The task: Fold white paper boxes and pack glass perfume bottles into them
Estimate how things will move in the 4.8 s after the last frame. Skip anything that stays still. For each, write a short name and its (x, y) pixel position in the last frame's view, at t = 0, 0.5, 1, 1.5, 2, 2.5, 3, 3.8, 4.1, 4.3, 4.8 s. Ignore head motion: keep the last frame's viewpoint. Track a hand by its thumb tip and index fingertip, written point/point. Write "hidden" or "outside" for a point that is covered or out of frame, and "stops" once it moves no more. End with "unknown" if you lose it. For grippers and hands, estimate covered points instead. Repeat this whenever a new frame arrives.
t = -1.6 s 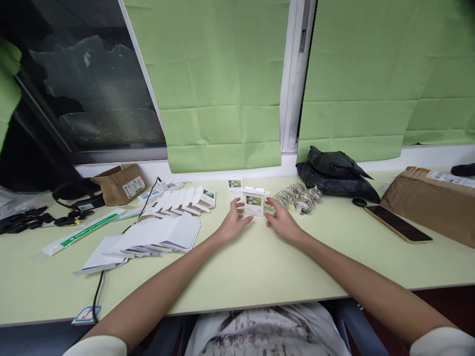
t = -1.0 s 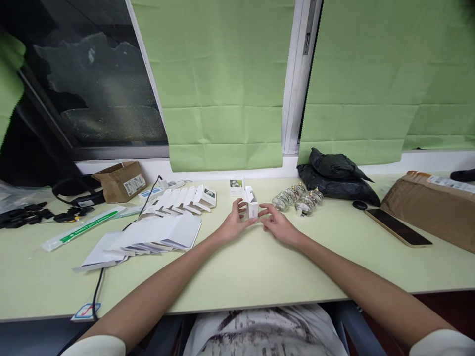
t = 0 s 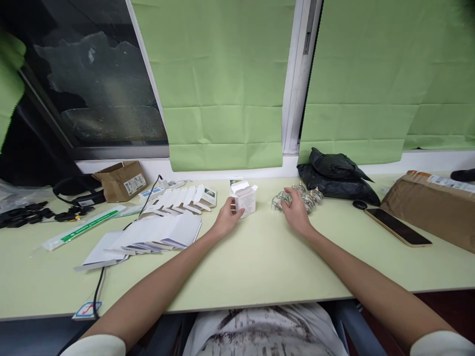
glass perfume bottle: (279, 202) (279, 202) (280, 198) (257, 216) (256, 219) stops
left hand: (244, 208)/(240, 203) (243, 207)/(240, 201) (240, 201)/(227, 185) (258, 221)/(256, 211) (258, 222)/(257, 216) stops
right hand: (283, 200)/(284, 190) (281, 202)/(281, 194) (283, 198)/(281, 190) (263, 217)/(257, 208) (259, 221)/(255, 214) (279, 209)/(278, 204) (280, 213)/(280, 211) (262, 212)/(258, 208) (262, 213)/(255, 211) stops

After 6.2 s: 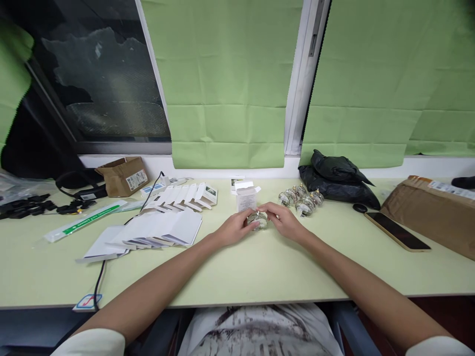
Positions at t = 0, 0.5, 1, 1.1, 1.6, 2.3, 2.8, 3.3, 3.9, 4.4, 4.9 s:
right hand: (269, 214)/(257, 211) (272, 214)/(257, 212) (273, 215)/(257, 211) (272, 214)/(257, 212) (273, 215)/(257, 212) (273, 215)/(258, 211) (277, 208)/(272, 204) (275, 211)/(271, 208) (276, 211)/(272, 208) (275, 210)/(273, 208) (270, 204)/(272, 204)

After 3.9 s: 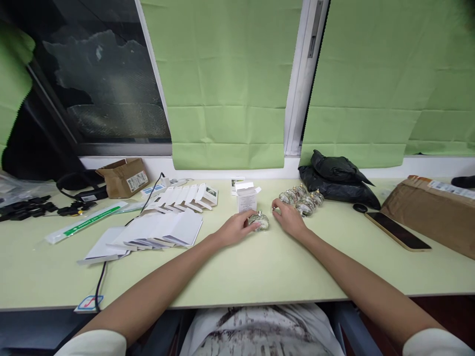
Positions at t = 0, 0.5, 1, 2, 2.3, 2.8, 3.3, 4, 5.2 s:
small perfume bottle cap: (275, 210) (273, 209) (267, 206) (261, 212) (260, 212) (261, 213) (259, 213) (257, 211) hidden
left hand: (260, 224)/(259, 218) (260, 223)/(259, 218) (260, 223)/(259, 219) (261, 223)/(261, 219) (261, 224)/(261, 219) (261, 224)/(260, 220) (246, 206)/(248, 204) (244, 203)/(242, 194) (253, 213)/(239, 187)
right hand: (276, 211)/(272, 209) (275, 210)/(273, 208) (270, 205)/(272, 204) (263, 212)/(261, 211) (263, 211)/(261, 210) (262, 213)/(261, 211) (262, 213)/(261, 212) (262, 216)/(256, 213) (265, 214)/(261, 211)

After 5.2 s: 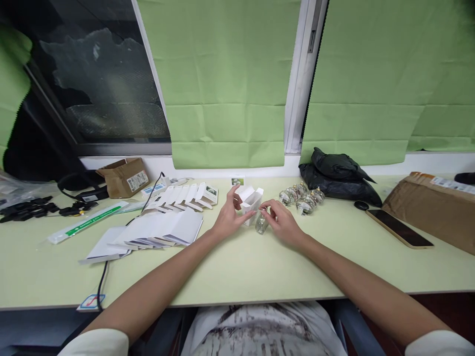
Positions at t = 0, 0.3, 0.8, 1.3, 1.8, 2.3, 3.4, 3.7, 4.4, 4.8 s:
white paper box with green picture: (250, 204) (249, 207) (251, 209) (251, 214) (255, 212) (254, 211) (259, 218) (258, 214) stops
glass perfume bottle: (262, 223) (265, 222) (268, 221) (269, 220) (272, 216) stops
left hand: (253, 212)/(239, 186) (256, 214)/(239, 186) (257, 223)/(249, 193) (259, 225)/(252, 206) (254, 216)/(249, 205) (251, 211)/(246, 199) (245, 222)/(252, 217) (245, 221)/(251, 213) stops
right hand: (265, 212)/(261, 210) (268, 210)/(261, 206) (267, 210)/(262, 204) (268, 211)/(262, 203) (270, 208)/(269, 198) (269, 208)/(270, 203) (270, 208)/(271, 205) (275, 210)/(272, 206) stops

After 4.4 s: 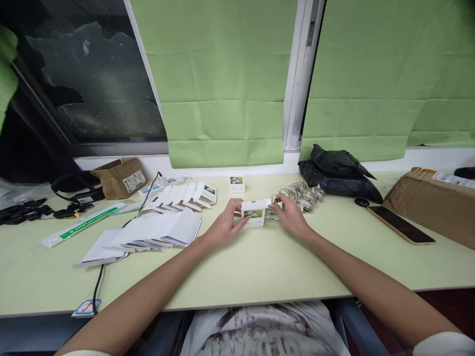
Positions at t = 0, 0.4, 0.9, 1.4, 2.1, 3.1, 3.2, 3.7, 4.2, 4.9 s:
white paper box with green picture: (254, 214) (255, 214) (250, 211) (250, 211) (253, 214) (259, 215) (258, 215) (258, 218) (258, 223) (256, 223)
glass perfume bottle: (272, 213) (274, 212) (270, 210) (271, 210) (272, 211) (264, 207) (262, 207) (259, 209) (259, 206) (256, 206)
small perfume bottle cap: hidden hidden hidden hidden hidden (280, 201) (277, 202) (270, 202) (263, 202) (256, 203)
left hand: (248, 218)/(247, 208) (246, 217)/(249, 209) (244, 213)/(243, 201) (245, 214)/(242, 203) (247, 216)/(245, 205) (242, 218)/(253, 212) (243, 218)/(252, 212) (255, 223)/(255, 212) (260, 224)/(258, 215) (259, 224)/(256, 216)
right hand: (273, 205)/(273, 203) (275, 205)/(273, 203) (272, 204)/(273, 203) (272, 203)/(272, 202) (272, 203)/(275, 205) (275, 206)/(273, 202) (272, 208)/(270, 203) (269, 207)/(265, 205) (272, 206)/(267, 191) (269, 206)/(257, 199)

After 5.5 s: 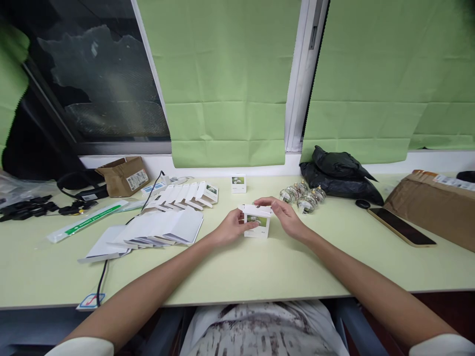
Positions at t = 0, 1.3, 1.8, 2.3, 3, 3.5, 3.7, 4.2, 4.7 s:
left hand: (260, 224)/(256, 216) (260, 224)/(256, 216) (258, 221)/(254, 215) (248, 222)/(253, 216) (259, 223)/(255, 212) (252, 219)/(250, 207) (253, 219)/(250, 210) stops
right hand: (274, 202)/(256, 204) (271, 202)/(257, 209) (271, 205)/(258, 210) (265, 213)/(260, 208) (268, 208)/(265, 205) (271, 206)/(260, 207) (272, 207)/(261, 206) (274, 208)/(263, 208) (268, 209)/(263, 207)

